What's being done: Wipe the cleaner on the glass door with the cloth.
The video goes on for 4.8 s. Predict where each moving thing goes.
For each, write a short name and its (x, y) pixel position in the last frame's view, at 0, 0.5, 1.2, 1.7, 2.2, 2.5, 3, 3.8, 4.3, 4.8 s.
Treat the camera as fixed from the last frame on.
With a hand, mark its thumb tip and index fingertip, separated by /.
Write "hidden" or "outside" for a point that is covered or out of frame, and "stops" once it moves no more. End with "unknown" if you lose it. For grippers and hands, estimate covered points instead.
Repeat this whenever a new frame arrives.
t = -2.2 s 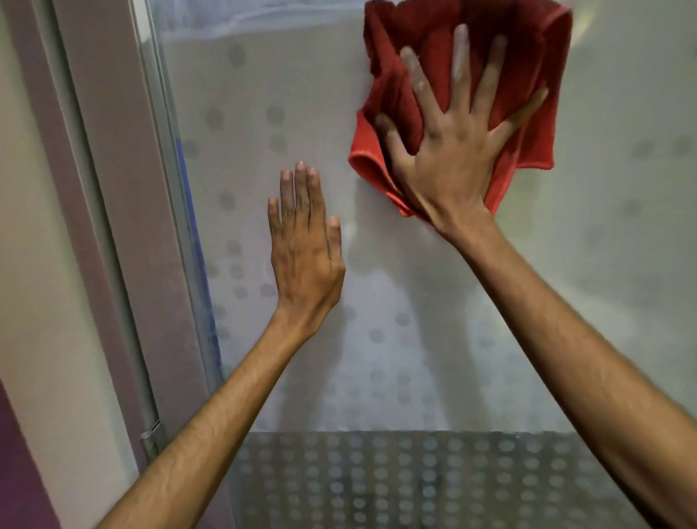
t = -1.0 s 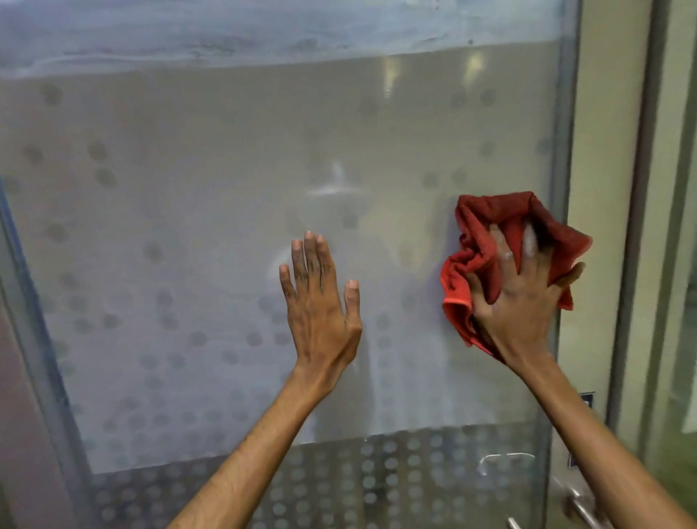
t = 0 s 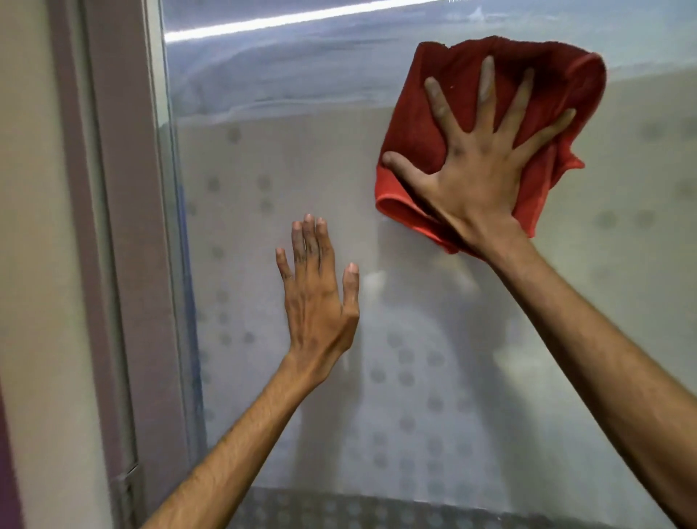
red cloth: (485, 136) (272, 160) (357, 280) (570, 293) outside (632, 377) (483, 406) (519, 423) (531, 500) outside
left hand: (348, 265)/(313, 221) (204, 296)/(173, 258) (258, 311)/(235, 274) (419, 292)/(385, 251) (530, 330)/(497, 278) (506, 365)/(480, 317) (418, 402)/(417, 397) (484, 399)/(489, 403) (510, 418)/(529, 438) (560, 409)/(576, 441)
right hand: (388, 148)/(437, 73) (197, 190)/(219, 124) (316, 291)/(319, 249) (505, 301)/(525, 250) (650, 337)/outside (562, 373)/(590, 324) (434, 416)/(435, 357) (538, 379)/(538, 337) (561, 477)/(580, 438) outside

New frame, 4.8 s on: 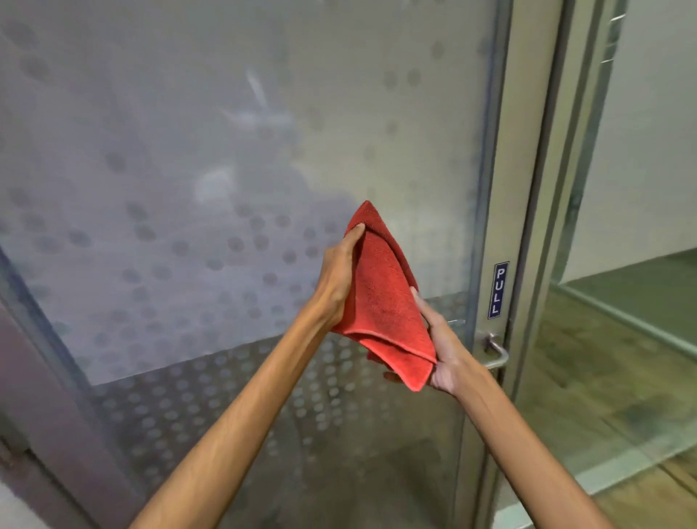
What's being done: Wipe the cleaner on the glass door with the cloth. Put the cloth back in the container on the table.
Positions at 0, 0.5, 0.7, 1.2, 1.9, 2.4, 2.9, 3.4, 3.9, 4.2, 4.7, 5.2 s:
red cloth: (383, 300) (430, 358) (464, 425) outside hidden hidden hidden hidden hidden hidden hidden hidden
left hand: (364, 226)/(378, 248) (389, 274)/(389, 307) (428, 320)/(419, 356) (662, 528)/(660, 488) outside unknown
right hand: (406, 291)/(372, 323) (442, 369)/(433, 362) (501, 410)/(502, 405) outside unknown

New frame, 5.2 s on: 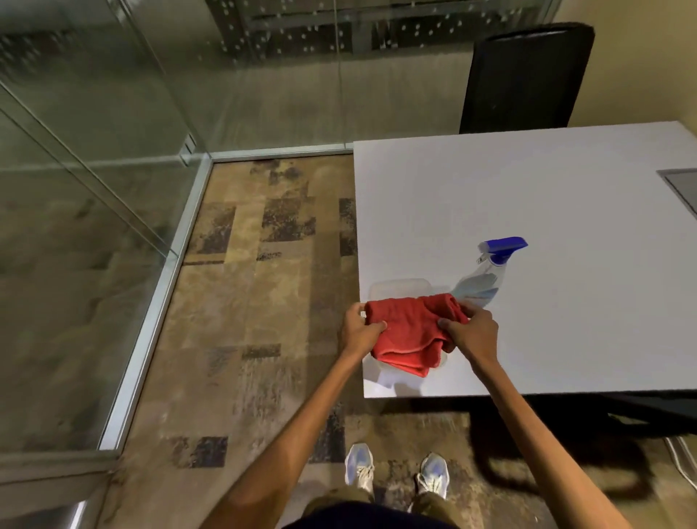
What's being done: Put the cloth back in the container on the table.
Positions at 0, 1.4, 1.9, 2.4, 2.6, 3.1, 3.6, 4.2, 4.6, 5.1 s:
red cloth: (411, 330) (406, 341) (404, 344) (410, 343) stops
clear spray bottle with blue nozzle: (484, 280) (484, 280) (484, 280) (484, 280) (484, 280) (484, 280) (485, 281) (494, 277) (474, 252) (426, 263)
left hand: (385, 326)/(372, 312) (392, 333)/(389, 309) (388, 343)/(387, 341) (400, 345)/(391, 325) (403, 333)/(398, 315) (471, 291)/(458, 262) (498, 280)/(483, 260) (503, 277)/(492, 260) (478, 251)/(468, 238) (429, 261)/(420, 247)
right hand: (441, 324)/(445, 308) (428, 348)/(427, 328) (420, 343)/(426, 331) (426, 331)/(426, 326) (446, 328)/(443, 320) (494, 264)/(524, 252) (492, 258)/(514, 231) (505, 247)/(523, 234) (485, 222)/(504, 204) (431, 237)/(442, 214)

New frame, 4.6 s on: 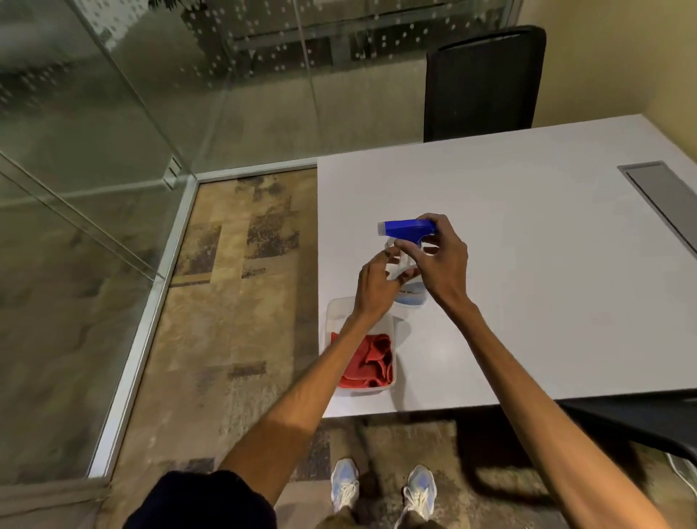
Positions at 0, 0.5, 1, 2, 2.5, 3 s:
clear spray bottle with blue nozzle: (407, 267) (360, 281) (358, 302) (357, 301) (357, 303) (354, 307)
left hand: (409, 266)/(400, 253) (362, 279)/(354, 265) (359, 299)/(353, 285) (361, 307)/(352, 291) (352, 316)/(350, 291) (346, 318)/(333, 288)
right hand: (401, 241)/(420, 221) (351, 258)/(362, 234) (350, 282)/(357, 266) (348, 285)/(360, 270) (346, 296)/(355, 287) (349, 318)/(376, 290)

